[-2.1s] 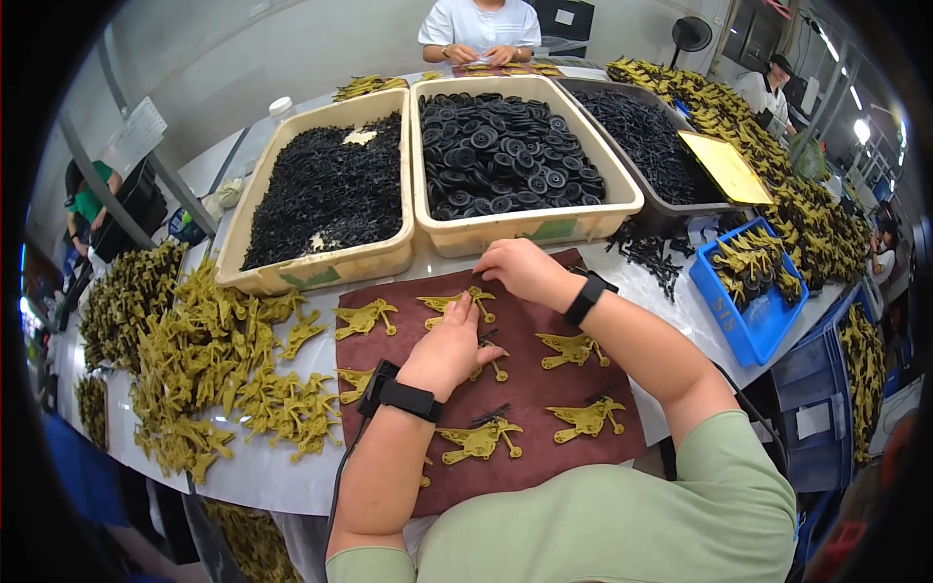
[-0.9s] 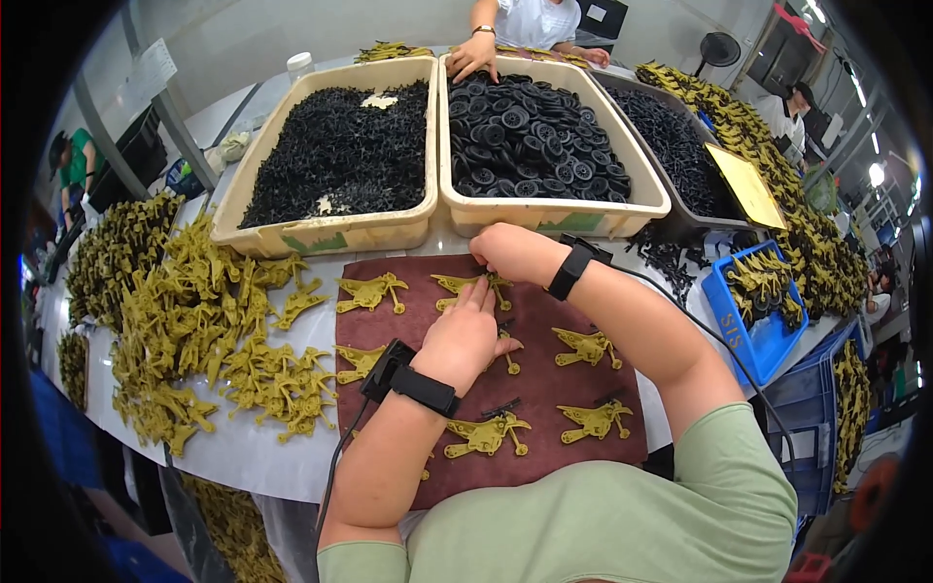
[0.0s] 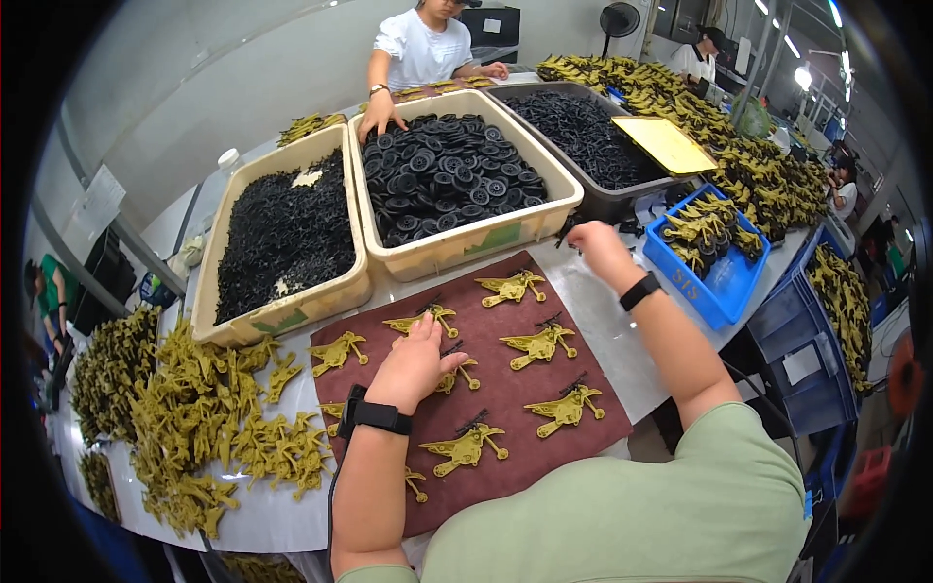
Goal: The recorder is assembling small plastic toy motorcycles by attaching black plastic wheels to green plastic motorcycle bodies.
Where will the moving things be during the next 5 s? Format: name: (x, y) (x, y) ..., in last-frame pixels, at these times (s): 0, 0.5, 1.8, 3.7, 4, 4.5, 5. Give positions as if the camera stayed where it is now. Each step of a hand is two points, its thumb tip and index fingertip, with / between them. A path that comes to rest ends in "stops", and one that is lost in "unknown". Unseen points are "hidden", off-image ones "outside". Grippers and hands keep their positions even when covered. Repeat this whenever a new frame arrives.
small black plastic handlebar: hidden (587, 241) (352, 327) stops
small black plastic handlebar: hidden hidden hidden (562, 248) (360, 381) (356, 386) (364, 381)
left hand: (463, 361)/(435, 324) (385, 391)/(347, 356) (399, 387)/(353, 353) (400, 445)/(363, 408) (406, 445)/(365, 412) (406, 442)/(371, 412) (404, 435)/(371, 411)
right hand: (574, 246)/(569, 242) (590, 245)/(590, 237) (364, 323)/(357, 321) (570, 250)/(573, 241) (383, 371)/(375, 363) stops

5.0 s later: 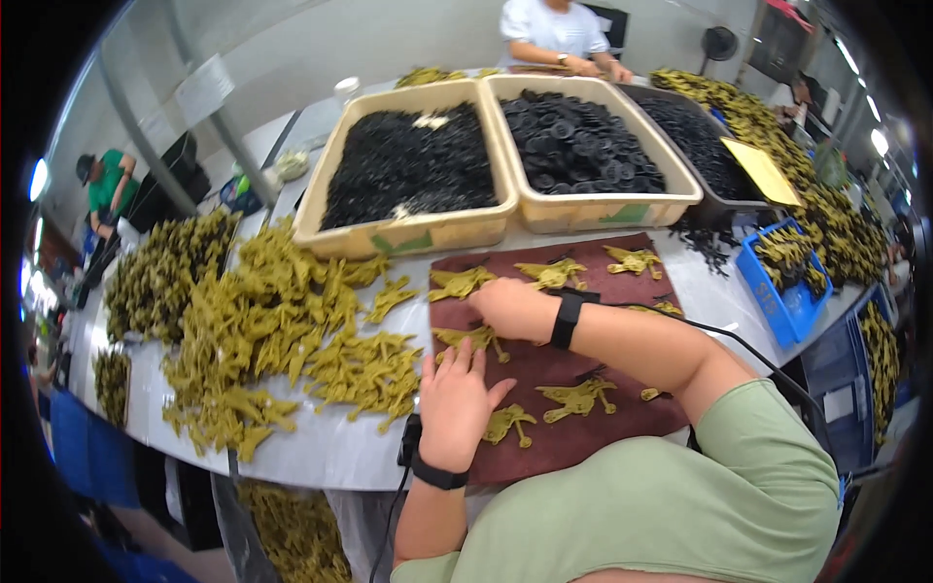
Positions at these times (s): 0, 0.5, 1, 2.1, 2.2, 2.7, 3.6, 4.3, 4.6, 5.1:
small black plastic handlebar: hidden hidden (707, 269) (496, 399) stops
left hand: (508, 381)/(476, 353) (498, 389)/(467, 356) (514, 466)/(499, 425) unknown
right hand: (490, 321)/(486, 313) (712, 250)/(710, 254) (704, 274)/(713, 272) (516, 399)/(507, 394) (521, 400)/(513, 397) (510, 408)/(503, 397) (685, 275)/(684, 258) (703, 283)/(701, 275) (692, 286)/(690, 277) (679, 296)/(676, 290)

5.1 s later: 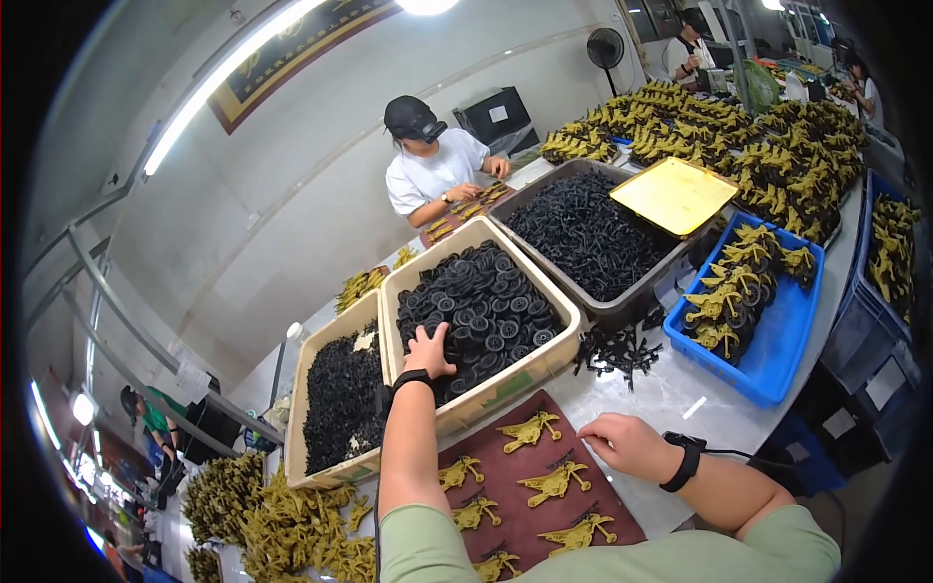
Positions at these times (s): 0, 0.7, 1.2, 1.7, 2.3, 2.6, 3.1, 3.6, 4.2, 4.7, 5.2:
handful of black plastic wheels: hidden hidden (449, 341) (423, 341) (431, 365) (445, 409) (477, 482) (482, 484) (492, 489) (469, 495) (454, 514)
black plastic wheel: hidden hidden hidden hidden hidden hidden (489, 452) (556, 429) (549, 441) stops
black plastic wheel: hidden hidden hidden hidden hidden hidden hidden hidden (508, 462) (501, 450) (516, 442)
left hand: (455, 372)/(447, 326) (458, 369)/(455, 332) (448, 363)/(447, 333) (438, 346)/(431, 334) (432, 344)/(430, 344) (442, 390)/(450, 390) (471, 457)/(480, 454) (478, 462)/(481, 457) (495, 468)/(499, 461) (470, 471)/(477, 468) (456, 491)/(461, 488)
right hand: (592, 443)/(586, 438) (590, 442)/(583, 437) (594, 430)/(587, 426) (593, 430)/(587, 427) (599, 424)/(592, 421) (586, 427)/(584, 421) (505, 441)/(510, 432) (562, 418)/(569, 416) (539, 425)/(544, 417) (503, 449)/(501, 439) (509, 435)/(509, 426)

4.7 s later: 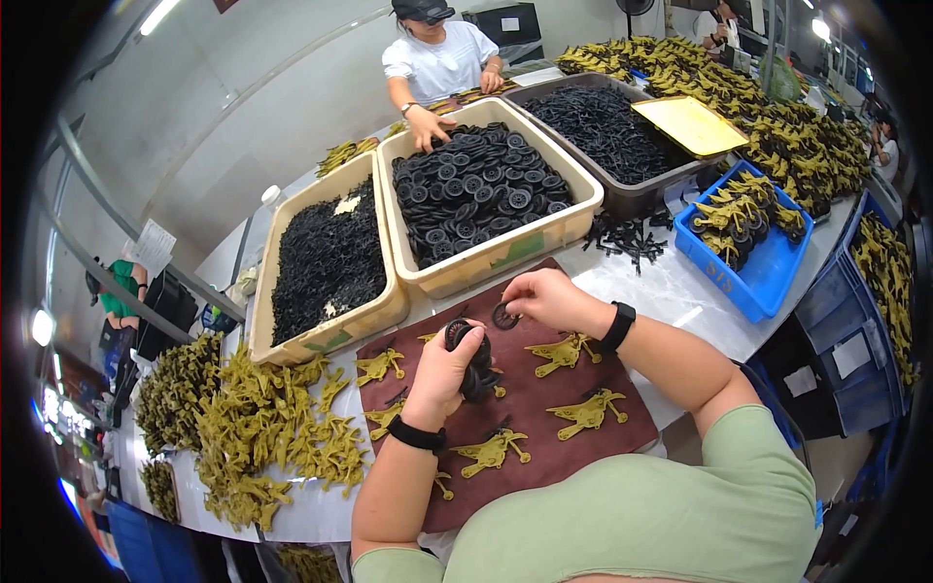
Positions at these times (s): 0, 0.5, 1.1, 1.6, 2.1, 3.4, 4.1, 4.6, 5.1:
handful of black plastic wheels: (474, 360) (458, 380) (460, 390) (416, 407) (425, 416) (393, 438) (368, 450) (375, 461) (376, 467)
black plastic wheel: hidden hidden (451, 354) (485, 336) hidden (481, 341) stops
black plastic wheel: hidden hidden hidden hidden hidden (381, 416) (406, 368) hidden hidden
left hand: (479, 331)/(483, 330) (465, 350)/(467, 350) (469, 370)/(470, 362) (418, 386)/(418, 380) (430, 391)/(433, 381) (383, 409)/(388, 402) (354, 423)/(356, 418) (372, 441)/(377, 432) (384, 457)/(388, 440)
right hand: (510, 312)/(507, 303) (511, 303)/(510, 295) (451, 340)/(449, 338) (481, 326)/(485, 323) (441, 352)/(441, 342) (398, 402)/(395, 387) (412, 362)/(414, 351) (370, 420)/(368, 419) (350, 425)/(350, 425)

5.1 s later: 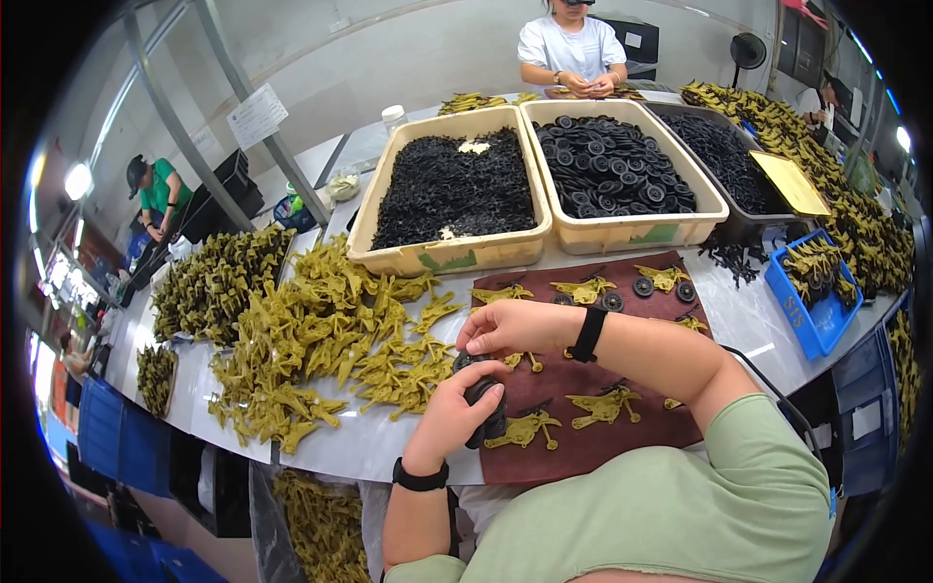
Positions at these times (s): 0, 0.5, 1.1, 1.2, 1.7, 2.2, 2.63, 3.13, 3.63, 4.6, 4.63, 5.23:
handful of black plastic wheels: (484, 401) (469, 411) (474, 416) (480, 415) (442, 419) (461, 423) (440, 406) (460, 407) (444, 384) (464, 409) (461, 411) (449, 422)
black plastic wheel: (466, 361) (475, 307) stops
black plastic wheel: hidden hidden hidden hidden hidden hidden hidden hidden hidden (525, 368) (530, 368) (691, 375)
left hand: (500, 391)/(507, 373) (475, 391)/(479, 369) (488, 394)/(491, 381) (493, 395)/(496, 385) (442, 391)/(443, 380) (466, 396)/(469, 392) (441, 377)/(440, 374) (449, 368)/(455, 365) (408, 352)/(416, 350) (436, 364)/(454, 372) (432, 365)/(450, 373) (417, 397)/(445, 389)
right hand: (467, 348)/(458, 350) (473, 299)/(473, 292) (450, 339)/(449, 338) (454, 364)/(456, 364) (472, 354)/(471, 351) (474, 346)/(476, 343) (479, 356)/(479, 352) (459, 383)/(459, 369) (462, 426)/(478, 410) (519, 358)/(518, 352) (526, 360)/(527, 354) (749, 481)/(693, 500)

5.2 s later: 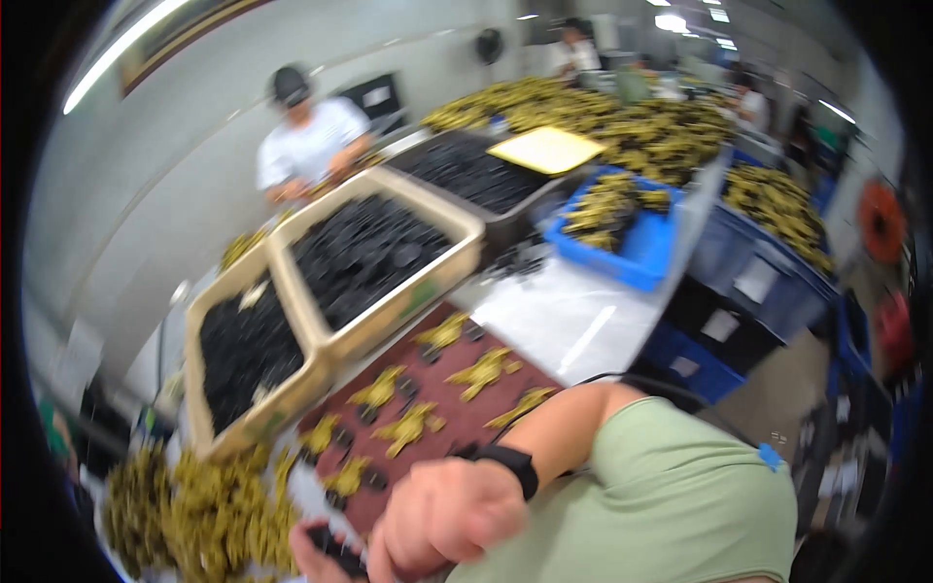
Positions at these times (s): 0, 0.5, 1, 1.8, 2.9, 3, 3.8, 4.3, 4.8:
handful of black plastic wheels: (335, 551) hidden hidden hidden (352, 496) (353, 491) (344, 511) (344, 509) (359, 517)
black plastic wheel: hidden hidden hidden hidden hidden hidden hidden (390, 400) (401, 444)
left hand: (296, 545)/(319, 527) (325, 405)/(355, 393) (337, 412)/(366, 396) (348, 453)/(371, 436) (310, 490)/(323, 479) (315, 485)/(326, 475) (370, 490)/(340, 476) (317, 498)/(321, 482) (338, 509)/(340, 491)
right hand: (486, 545)/(482, 557) (776, 465)/(679, 522) (792, 460)/(707, 514) (775, 474)/(693, 520) (394, 520)/(366, 499) (394, 519)/(362, 496) (354, 506)/(340, 499) (391, 394)/(383, 387) (398, 438)/(395, 432)

